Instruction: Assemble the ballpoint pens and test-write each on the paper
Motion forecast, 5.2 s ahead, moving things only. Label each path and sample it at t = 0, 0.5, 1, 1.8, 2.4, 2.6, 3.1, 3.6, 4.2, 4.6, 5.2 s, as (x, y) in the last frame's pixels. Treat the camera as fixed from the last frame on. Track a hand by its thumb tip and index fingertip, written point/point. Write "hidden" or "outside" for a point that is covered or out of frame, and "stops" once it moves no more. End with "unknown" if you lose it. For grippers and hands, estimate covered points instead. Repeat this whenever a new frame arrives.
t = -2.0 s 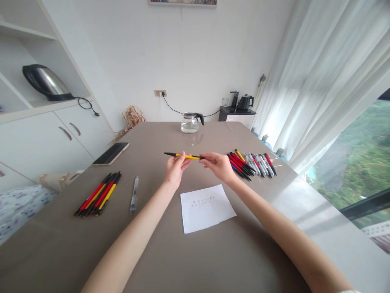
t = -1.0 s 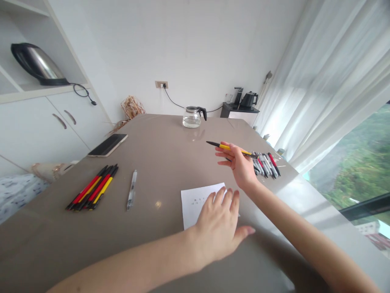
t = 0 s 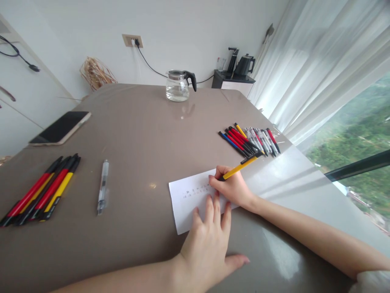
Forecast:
yellow and black ballpoint pen: (236, 168) (234, 168) (234, 167) (235, 167) (235, 166) (233, 167) (231, 167) (233, 164) (231, 142) (230, 140) (232, 138)
right hand: (212, 179)/(218, 184) (211, 180)/(217, 184) (211, 181)/(218, 184) (213, 181)/(219, 184) (214, 180)/(220, 183) (214, 181)/(220, 184) (240, 148)/(235, 134) (236, 154)/(231, 144) (239, 152)/(234, 148) (234, 159)/(232, 155) (238, 149)/(236, 150)

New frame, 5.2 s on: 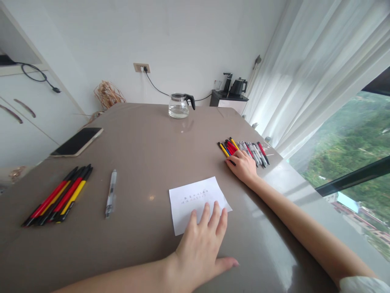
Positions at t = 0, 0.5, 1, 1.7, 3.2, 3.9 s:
black pen grip and tip section: hidden hidden hidden hidden (204, 143) (205, 152)
right hand: (229, 160)/(228, 161) (231, 160)/(228, 157) (230, 160)/(228, 158) (226, 152)/(223, 154) (207, 132)/(217, 148) (210, 143)/(206, 133)

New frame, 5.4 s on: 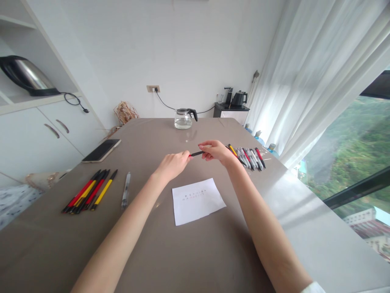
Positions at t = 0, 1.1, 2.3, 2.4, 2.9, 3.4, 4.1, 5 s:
black pen grip and tip section: (196, 154) (198, 154) (206, 169) stops
thin pen ink refill: hidden (191, 156) (191, 164) (191, 164) (190, 165) (189, 166) (187, 158) (191, 161)
left hand: (191, 159)/(187, 159) (187, 159)/(186, 160) (187, 167)/(183, 171) (190, 171)/(183, 172) (192, 180)/(184, 172) (193, 183)/(186, 172) (185, 162)/(181, 166) (185, 165)/(183, 168)
right hand: (200, 147)/(199, 147) (204, 152)/(203, 148) (205, 161)/(203, 160) (204, 162)/(202, 161) (199, 157)/(202, 161) (200, 165)/(201, 167) (205, 156)/(205, 156) (198, 161)/(199, 165)

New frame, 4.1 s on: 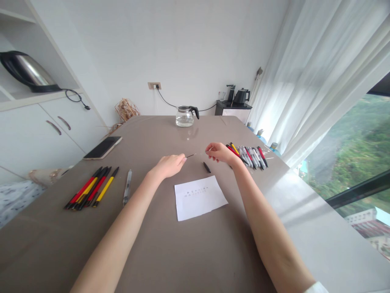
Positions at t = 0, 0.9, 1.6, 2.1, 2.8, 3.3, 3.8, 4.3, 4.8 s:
red pen barrel: hidden hidden hidden (183, 158) (186, 180) (186, 178) (182, 162) (189, 159) (199, 160)
thin pen ink refill: (188, 156) (193, 160) (200, 149) (198, 155) (196, 162) (203, 171) (202, 168) stops
black pen clip cap: hidden hidden hidden hidden (184, 188) (186, 188) (190, 171) (193, 154) (200, 152)
left hand: (186, 160)/(182, 164) (187, 163)/(185, 166) (184, 159)/(186, 161) (186, 160)/(185, 160) (192, 166)/(190, 168) (189, 169)/(187, 173) (184, 156)/(184, 158) (189, 159)/(189, 161) (195, 165)/(197, 163)
right hand: (207, 154)/(206, 154) (200, 159)/(200, 163) (209, 138)/(206, 140) (194, 162)/(194, 161) (200, 166)/(198, 164) (199, 164)/(199, 163) (188, 164)/(186, 157) (194, 149)/(194, 152) (199, 146)/(202, 151)

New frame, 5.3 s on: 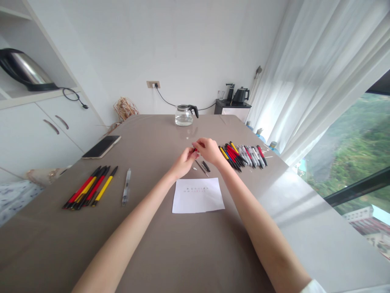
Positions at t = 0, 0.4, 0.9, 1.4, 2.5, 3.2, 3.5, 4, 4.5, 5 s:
red pen barrel: (197, 152) (195, 154) (192, 157) (190, 159) (193, 175) (193, 175) (193, 177) (189, 177) (191, 172) (181, 158)
left hand: (197, 153)/(198, 153) (194, 151)/(193, 157) (194, 152)/(194, 159) (189, 155)/(188, 153) (179, 184)/(180, 182) (188, 169)/(188, 166) (189, 173)/(195, 176) (187, 173)/(191, 177) (185, 169)/(191, 173) (180, 158)/(183, 160)
right hand: (196, 144)/(197, 150) (193, 145)/(193, 152) (194, 144)/(194, 150) (201, 156)/(198, 155) (202, 150)/(205, 152) (203, 159)/(205, 161) (203, 160)/(205, 161) (201, 160)/(204, 162) (200, 158)/(202, 160) (185, 170)/(185, 173)

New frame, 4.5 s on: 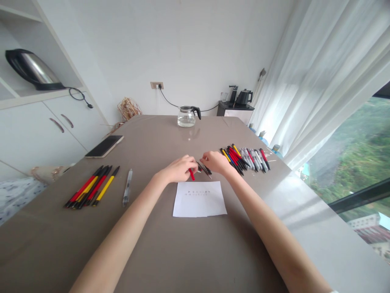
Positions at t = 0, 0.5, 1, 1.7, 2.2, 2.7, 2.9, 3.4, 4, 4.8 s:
red pen barrel: (192, 174) (183, 159) (189, 156) (191, 159) (187, 157) (186, 159) (189, 161) stops
small white pen clicker piece: (198, 171) (198, 171) (198, 171) (198, 171) (196, 167) (194, 164) (194, 150) (193, 150) hidden hidden
left hand: (187, 171)/(193, 175) (181, 160)/(185, 162) (192, 160)/(193, 155) (194, 164)/(196, 160) (191, 160)/(192, 156) (190, 160)/(191, 158) (193, 163)/(193, 162) (195, 165)/(195, 164) (195, 164)/(196, 163) (194, 161)/(196, 163)
right hand: (202, 160)/(204, 162) (186, 172)/(186, 175) (204, 146)/(196, 144) (202, 152)/(192, 150) (200, 168)/(199, 169) (199, 163)/(198, 165) (198, 151)/(196, 152) (197, 149)/(195, 151) (197, 152)/(194, 151) (207, 171)/(205, 170)

